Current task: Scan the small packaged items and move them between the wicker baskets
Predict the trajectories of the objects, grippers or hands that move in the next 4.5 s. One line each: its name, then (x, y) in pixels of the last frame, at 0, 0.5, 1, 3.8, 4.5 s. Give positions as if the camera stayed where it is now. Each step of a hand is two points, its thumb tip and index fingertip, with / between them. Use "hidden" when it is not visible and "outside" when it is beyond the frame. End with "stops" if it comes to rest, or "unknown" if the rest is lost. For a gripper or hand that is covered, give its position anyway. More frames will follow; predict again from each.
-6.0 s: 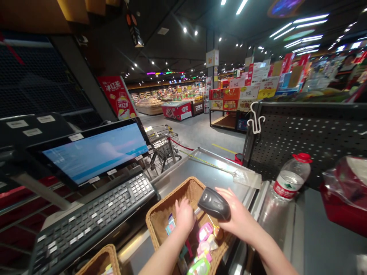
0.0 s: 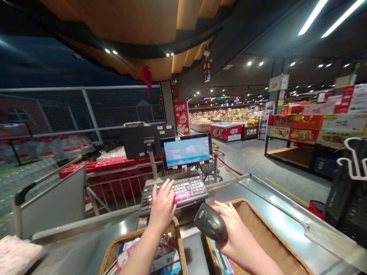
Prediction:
black barcode scanner: (210, 223) (206, 229) (189, 242) (268, 221) (242, 222)
short pink candy tube: (182, 196) (175, 201) (160, 223) hidden hidden
left hand: (172, 202)/(177, 200) (165, 206)/(170, 205) (149, 231)/(153, 230) unknown
right hand: (221, 240)/(205, 218) (220, 248)/(201, 226) (202, 261)/(186, 241) (275, 236)/(262, 213) (252, 239)/(237, 216)

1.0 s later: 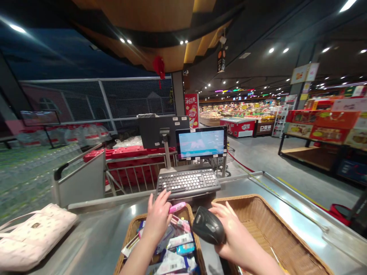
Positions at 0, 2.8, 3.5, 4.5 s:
black barcode scanner: (208, 226) (286, 217) (260, 214) (223, 228)
long pink pen-shaped candy: hidden hidden (236, 190) (195, 196)
right hand: (221, 243)/(204, 224) (295, 232)/(280, 209) (270, 232)/(254, 208) (236, 248)/(216, 224)

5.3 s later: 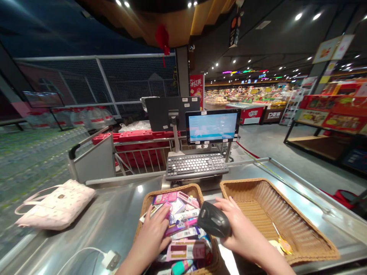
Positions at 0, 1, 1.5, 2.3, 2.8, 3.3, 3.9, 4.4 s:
black barcode scanner: (214, 220) (292, 205) (297, 201) (290, 198) (258, 195) (228, 205) (221, 214) (219, 221)
light blue flat candy pack: (240, 215) (240, 215) (243, 206) (250, 188) (222, 175) (194, 180) (184, 190) (183, 218)
right hand: (221, 235)/(207, 217) (299, 219)/(284, 194) (305, 213)/(289, 192) (302, 214)/(284, 191) (272, 211)/(252, 188) (242, 222)/(221, 202) (234, 231)/(213, 209) (226, 235)/(212, 217)

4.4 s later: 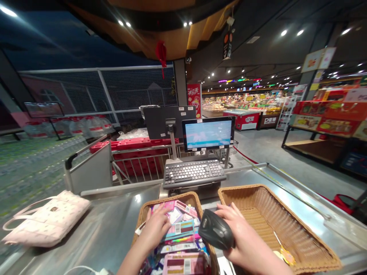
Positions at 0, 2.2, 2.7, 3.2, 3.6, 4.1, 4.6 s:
black barcode scanner: (216, 230) (304, 209) (310, 215) (309, 212) (293, 201) (252, 200) (233, 211)
light blue flat candy pack: (180, 228) hidden hidden hidden hidden hidden (191, 226)
white and purple stick sachet: hidden hidden hidden (269, 219) (247, 187) (216, 177) (196, 183)
right hand: (222, 245)/(208, 227) (312, 224)/(295, 201) (319, 229)/(300, 203) (313, 223)/(300, 201) (301, 215)/(288, 192) (265, 216)/(246, 192) (247, 230)/(226, 206)

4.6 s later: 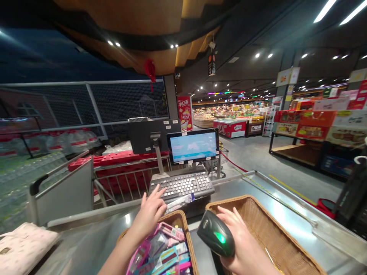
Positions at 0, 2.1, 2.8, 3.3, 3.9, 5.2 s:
black barcode scanner: (216, 234) (282, 222) (285, 221) (288, 222) (257, 224) (210, 247)
white and purple stick sachet: (227, 233) (227, 233) (222, 226) (219, 217) (216, 202) (170, 218)
left hand: (165, 205)/(163, 214) (249, 261)/(256, 261) (240, 256)/(247, 255) unknown
right hand: (230, 256)/(209, 229) (291, 237)/(275, 213) (294, 235)/(279, 209) (297, 237)/(279, 213) (271, 242)/(250, 215) (226, 270)/(204, 242)

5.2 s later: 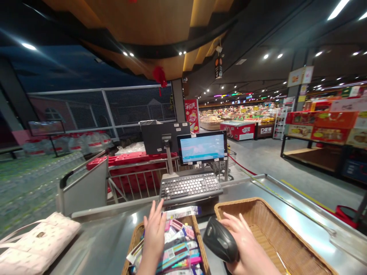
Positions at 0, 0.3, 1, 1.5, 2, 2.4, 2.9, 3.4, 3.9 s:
black barcode scanner: (220, 240) (213, 244) (256, 235) (296, 235) (297, 229) (286, 223) (252, 214) (243, 222) (229, 234)
white and purple stick sachet: (182, 212) (167, 231) hidden hidden hidden hidden hidden hidden hidden
small pink and yellow candy: outside outside outside outside (265, 272) (246, 216) (216, 194) (207, 196) (195, 221)
left hand: (163, 213)/(165, 201) (147, 228)/(153, 225) (206, 227)/(207, 215) (261, 265)/(261, 259) (260, 261)/(262, 257) (242, 211)/(242, 212) (211, 192)/(211, 196) (200, 196)/(200, 200) (186, 222)/(186, 227)
right hand: (236, 261)/(214, 235) (227, 263)/(206, 239) (270, 257)/(252, 227) (308, 253)/(291, 225) (305, 244)/(291, 219) (297, 239)/(281, 214) (268, 233)/(248, 209) (258, 242)/(238, 220) (242, 252)/(224, 231)

